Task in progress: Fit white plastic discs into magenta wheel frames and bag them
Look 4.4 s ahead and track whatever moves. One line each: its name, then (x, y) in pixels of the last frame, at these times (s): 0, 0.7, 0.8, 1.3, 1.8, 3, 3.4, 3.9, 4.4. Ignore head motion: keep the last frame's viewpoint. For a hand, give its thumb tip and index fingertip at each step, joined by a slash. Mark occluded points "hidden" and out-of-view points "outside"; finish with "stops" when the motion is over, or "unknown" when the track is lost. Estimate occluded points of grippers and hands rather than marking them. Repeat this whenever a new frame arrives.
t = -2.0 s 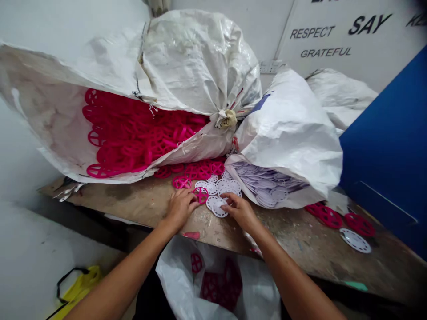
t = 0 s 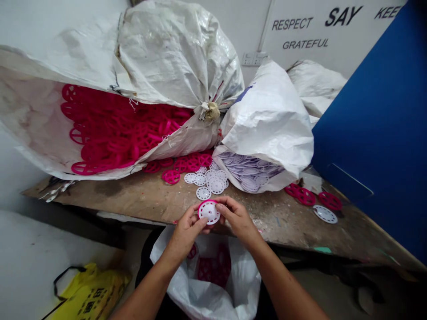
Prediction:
magenta wheel frame: (207, 206) (208, 238) (210, 263) hidden hidden hidden hidden hidden hidden
white plastic disc: (209, 212) (211, 243) (210, 265) hidden hidden hidden hidden hidden hidden
magenta wheel frame: (171, 176) (171, 176) (171, 176) (172, 177) (195, 203) hidden hidden hidden hidden
white plastic disc: (204, 193) (204, 193) (204, 193) (203, 193) (200, 203) hidden hidden hidden hidden
magenta wheel frame: hidden hidden hidden hidden (167, 174) (167, 174) (171, 177) (197, 203) (205, 206)
white plastic disc: hidden hidden hidden hidden (214, 184) (214, 184) (213, 190) (201, 202) (207, 209)
left hand: (208, 215)/(206, 204) (210, 248)/(211, 233) (202, 242)/(206, 227) (174, 178)/(172, 167) (198, 202)/(199, 197) (171, 189)/(174, 187) (172, 176)/(169, 167) (200, 202)/(202, 197) (207, 214)/(206, 204)
right hand: (216, 207)/(211, 203) (207, 230)/(203, 220) (207, 210)/(203, 206) (206, 198)/(201, 187) (207, 200)/(203, 192) (218, 191)/(219, 180) (216, 191)/(216, 185) (208, 201)/(205, 191) (213, 206)/(209, 199)

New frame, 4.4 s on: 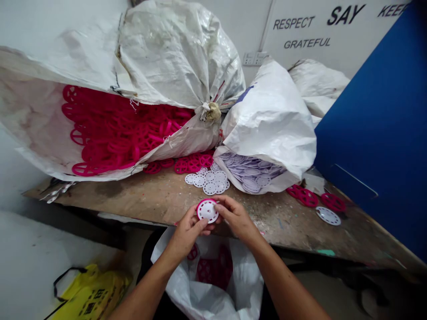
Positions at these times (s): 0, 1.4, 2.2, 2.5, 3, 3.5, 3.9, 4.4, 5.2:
magenta wheel frame: hidden (198, 202) (205, 218) (213, 261) hidden hidden hidden hidden hidden
white plastic disc: hidden (203, 196) (206, 223) (213, 263) hidden hidden hidden hidden hidden
magenta wheel frame: hidden hidden hidden hidden (192, 164) (198, 191) (204, 206) (204, 215) hidden
white plastic disc: hidden hidden (218, 189) (218, 189) (216, 190) (218, 190) (207, 213) (206, 221) hidden
left hand: (208, 216)/(208, 205) (195, 198)/(196, 197) (206, 227)/(205, 218) (200, 221)/(202, 209) (196, 167)/(193, 157) (195, 190)/(194, 188) (202, 206)/(205, 202) (208, 227)/(207, 217) (190, 192)/(190, 195)
right hand: (215, 208)/(210, 200) (213, 196)/(209, 188) (211, 226)/(208, 216) (218, 197)/(216, 189) (217, 192)/(218, 182) (222, 191)/(222, 183) (213, 206)/(206, 200) (211, 228)/(208, 212) (217, 176)/(213, 175)

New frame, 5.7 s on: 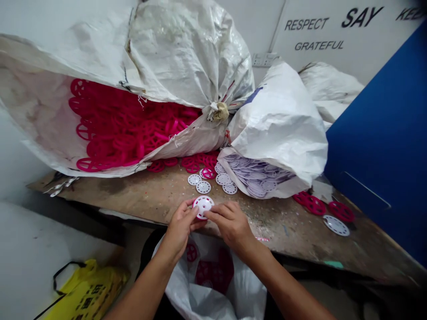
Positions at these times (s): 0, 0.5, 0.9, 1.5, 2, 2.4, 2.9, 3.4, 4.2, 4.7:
magenta wheel frame: (199, 208) (212, 212) (209, 219) hidden hidden hidden hidden hidden hidden hidden
white plastic disc: (204, 207) (213, 218) (211, 223) hidden hidden hidden hidden hidden hidden hidden
magenta wheel frame: (208, 173) (208, 173) (208, 173) (208, 173) (206, 185) (208, 216) (218, 215) (219, 242) hidden hidden
white plastic disc: (204, 187) (204, 187) (204, 187) (202, 187) (223, 195) (213, 209) (221, 225) (221, 246) hidden hidden
magenta wheel frame: hidden hidden hidden hidden hidden hidden hidden hidden (195, 175) (208, 207)
white plastic disc: hidden hidden hidden hidden hidden hidden hidden hidden (221, 183) (219, 197)
left hand: (200, 206)/(200, 201) (209, 221)/(209, 209) (210, 232)/(211, 225) (201, 177)/(204, 175) (204, 186)/(206, 188) (206, 209)/(207, 206) (215, 224)/(216, 212) (217, 244)/(219, 230) (194, 183)/(197, 183) (205, 216)/(210, 216)
right hand: (214, 215)/(205, 211) (219, 211)/(214, 206) (216, 229)/(212, 216) (201, 191)/(202, 185) (228, 194)/(229, 184) (217, 223)/(206, 220) (225, 213)/(218, 208) (223, 215)/(217, 205) (223, 184)/(222, 187) (222, 198)/(222, 199)

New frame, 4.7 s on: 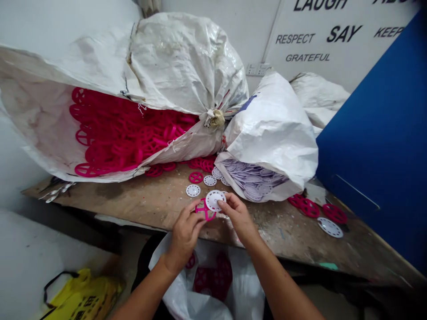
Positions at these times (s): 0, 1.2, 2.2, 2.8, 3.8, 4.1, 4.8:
magenta wheel frame: (205, 211) (208, 219) hidden hidden hidden hidden hidden
white plastic disc: (216, 201) (209, 224) hidden hidden hidden hidden hidden
magenta wheel frame: (195, 177) (195, 177) (198, 179) (204, 210) (220, 251) hidden hidden
white plastic disc: hidden (215, 203) (216, 205) (214, 206) (219, 256) hidden hidden
left hand: (202, 220)/(207, 220) (209, 227)/(208, 218) (197, 179)/(197, 169) (206, 210)/(206, 203) (213, 245)/(215, 230) (182, 186)/(180, 175) (197, 190)/(204, 181)
right hand: (219, 202)/(219, 202) (215, 223)/(212, 217) (217, 208)/(214, 195) (219, 206)/(216, 197) (221, 217)/(219, 208) (220, 202)/(219, 194) (220, 200)/(219, 194)

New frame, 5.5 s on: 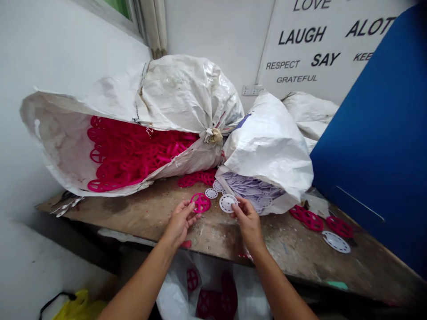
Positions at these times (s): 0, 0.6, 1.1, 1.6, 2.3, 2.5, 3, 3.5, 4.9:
magenta wheel frame: (199, 204) (210, 225) (210, 251) hidden hidden hidden hidden hidden hidden
white plastic disc: (228, 204) (212, 236) (213, 256) hidden hidden hidden hidden hidden hidden
magenta wheel frame: (206, 204) (206, 204) (206, 204) (203, 202) (202, 222) (203, 221) (207, 228) (211, 240) hidden
white plastic disc: (211, 193) (211, 193) (211, 193) (209, 192) (209, 212) (207, 230) (208, 234) (212, 247) hidden
left hand: (195, 202)/(194, 203) (207, 229)/(211, 221) (212, 261)/(211, 244) (204, 203)/(202, 191) (200, 217)/(199, 213) (201, 221)/(205, 217) (210, 235)/(207, 222) (213, 254)/(215, 233) (134, 194)/(128, 180)
right hand: (233, 204)/(231, 198) (218, 226)/(211, 221) (215, 241)/(210, 230) (210, 193)/(209, 188) (219, 212)/(215, 200) (215, 225)/(207, 216) (215, 228)/(211, 222) (214, 240)/(212, 240) (156, 160)/(154, 153)

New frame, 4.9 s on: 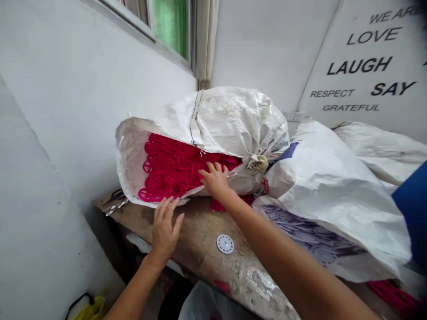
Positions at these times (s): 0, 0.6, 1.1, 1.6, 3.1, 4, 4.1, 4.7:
bunch of magenta wheel frames: hidden hidden (178, 180) (178, 180) (190, 176) (202, 193) (205, 205) (209, 220)
left hand: (180, 213)/(178, 198) (143, 196)/(141, 196) (165, 200)/(160, 198) (174, 200)/(154, 195) (191, 196)/(180, 184) (189, 187)/(175, 176) (193, 189)/(181, 177) (194, 191)/(188, 182)
right hand: (201, 180)/(199, 173) (188, 184)/(184, 177) (162, 195)/(158, 187) (172, 193)/(167, 188) (182, 178)/(181, 168) (202, 210)/(200, 206) (206, 213)/(205, 209) (196, 245)/(194, 228)

